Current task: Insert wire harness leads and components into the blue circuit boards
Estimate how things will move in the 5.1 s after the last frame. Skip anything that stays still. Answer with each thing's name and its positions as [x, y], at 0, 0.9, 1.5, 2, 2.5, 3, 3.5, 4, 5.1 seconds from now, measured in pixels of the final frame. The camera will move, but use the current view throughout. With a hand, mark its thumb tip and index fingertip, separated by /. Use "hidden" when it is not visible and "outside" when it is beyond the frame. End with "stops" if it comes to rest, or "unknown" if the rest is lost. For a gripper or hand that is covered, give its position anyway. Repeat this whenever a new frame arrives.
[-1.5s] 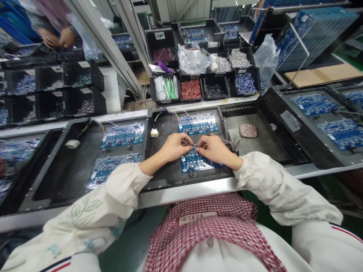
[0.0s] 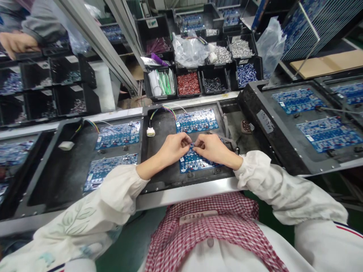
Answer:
black tray with two blue circuit boards: [306, 122] [306, 122] [311, 125] [312, 126] [261, 135] [258, 133] [247, 141] [259, 131] [259, 131]
black tray with two blue circuit boards: [184, 147] [184, 147] [178, 148] [166, 148] [151, 140] stops
black tray with two blue circuit boards: [88, 162] [88, 162] [76, 169] [63, 165] [109, 139] stops
handful of small blue capacitors: hidden hidden hidden hidden hidden hidden [261, 111] [254, 118] [249, 117]
left hand: [188, 147]/[191, 145] [164, 151]/[161, 132] [134, 155]/[136, 139] [113, 158]/[122, 142] [249, 68]/[244, 71] [250, 67]/[248, 70] [277, 104]/[271, 111] [268, 112]/[259, 122] [258, 114]/[252, 125]
right hand: [195, 149]/[195, 147] [198, 159]/[197, 138] [298, 174]/[333, 164] [285, 178]/[297, 169] [255, 190]/[255, 166] [260, 197]/[244, 166] [259, 200]/[239, 170] [281, 116]/[275, 117] [251, 117]/[248, 115]

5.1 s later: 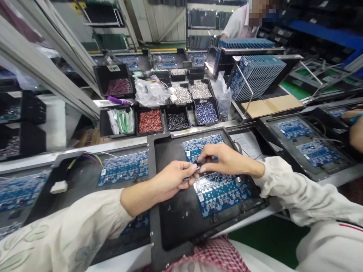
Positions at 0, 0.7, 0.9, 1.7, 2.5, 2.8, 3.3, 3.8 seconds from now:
handful of small blue capacitors: [196, 168] [197, 174] [198, 172] [204, 169] [196, 179] [198, 198] [193, 202] [208, 210]
left hand: [203, 166]/[200, 176] [208, 179]/[205, 174] [210, 175]/[205, 173] [209, 169]/[208, 176] [210, 179]/[207, 180] [204, 196]/[208, 202] [214, 213]/[206, 210] [219, 207]/[220, 214]
right hand: [198, 167]/[198, 163] [209, 154]/[210, 154] [208, 153]/[208, 153] [208, 165]/[206, 163] [219, 152]/[219, 152] [215, 197]/[214, 197] [218, 205]/[217, 204] [228, 202]/[228, 203]

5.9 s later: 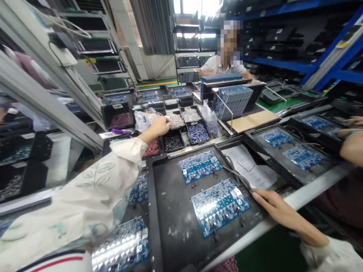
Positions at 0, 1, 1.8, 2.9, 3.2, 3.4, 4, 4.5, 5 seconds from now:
black tray with two blue circuit boards: [204, 202] [181, 209] [180, 212] stops
handful of small silver components: hidden hidden [164, 156] [181, 172] [181, 173] [178, 175] [182, 181] [188, 197] [192, 198]
left hand: [171, 124]/[172, 126] [155, 128]/[154, 129] [173, 161]/[173, 163] [183, 169]/[185, 170] [180, 171]/[186, 171] [179, 172]/[182, 171] [187, 178]/[187, 183] [195, 192]/[193, 195] [197, 202]/[197, 199]
right hand: [252, 194]/[246, 198] [234, 205]/[226, 201] [198, 172]/[192, 169] [194, 160]/[191, 159] [187, 164]/[188, 163] [192, 160]/[192, 160] [189, 170]/[188, 168] [210, 190]/[212, 189] [209, 192]/[212, 190]

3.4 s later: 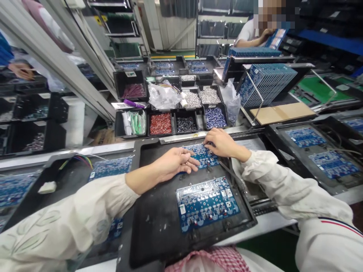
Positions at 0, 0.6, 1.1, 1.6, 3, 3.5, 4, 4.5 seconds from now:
multicolored wire harness with white connector: hidden hidden hidden hidden hidden hidden [127, 39] [165, 154]
handful of small silver components: [191, 159] [194, 167] [200, 183] [203, 185] [200, 174] hidden hidden hidden
left hand: [192, 157]/[195, 156] [200, 165]/[200, 169] [207, 180]/[205, 183] [208, 190]/[209, 187] [203, 170]/[204, 174] [181, 95]/[183, 98] [133, 48]/[137, 39] [168, 153]/[164, 149]
right hand: [206, 146]/[205, 146] [202, 156]/[201, 153] [221, 180]/[223, 180] [221, 182]/[223, 181] [226, 184]/[217, 181] unknown

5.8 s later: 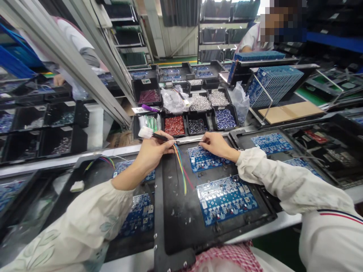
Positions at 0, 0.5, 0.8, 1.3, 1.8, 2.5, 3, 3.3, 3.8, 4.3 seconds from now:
multicolored wire harness with white connector: [170, 141] [168, 140] [167, 141] [165, 142] [163, 143] [163, 142] [160, 143] [164, 142] stops
right hand: [200, 144]/[202, 144] [201, 148]/[205, 149] [186, 156]/[192, 158] [186, 152]/[188, 152] [187, 158]/[190, 161] [187, 150]/[190, 151] [190, 170]/[194, 171] [188, 153]/[189, 153] [190, 159]/[193, 159] [189, 150]/[188, 152]

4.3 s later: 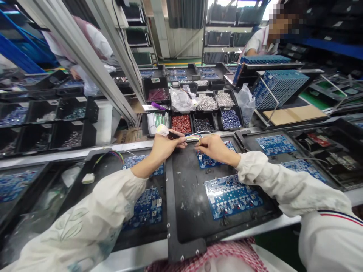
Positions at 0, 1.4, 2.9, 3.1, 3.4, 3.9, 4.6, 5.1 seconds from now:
black tray with two blue circuit boards: [219, 187] [219, 187] hidden [210, 186] [195, 189] [177, 196] stops
multicolored wire harness with white connector: [181, 137] [183, 138] [140, 149] stops
small maroon wire component: hidden hidden hidden hidden [148, 83] [188, 145] [174, 148] [171, 146]
left hand: [189, 138]/[184, 137] [189, 140]/[186, 139] [157, 95]/[158, 93] [156, 94]/[154, 92] [149, 87]/[149, 88] [180, 145]/[184, 149] [171, 152]/[174, 151] [161, 156]/[169, 150]

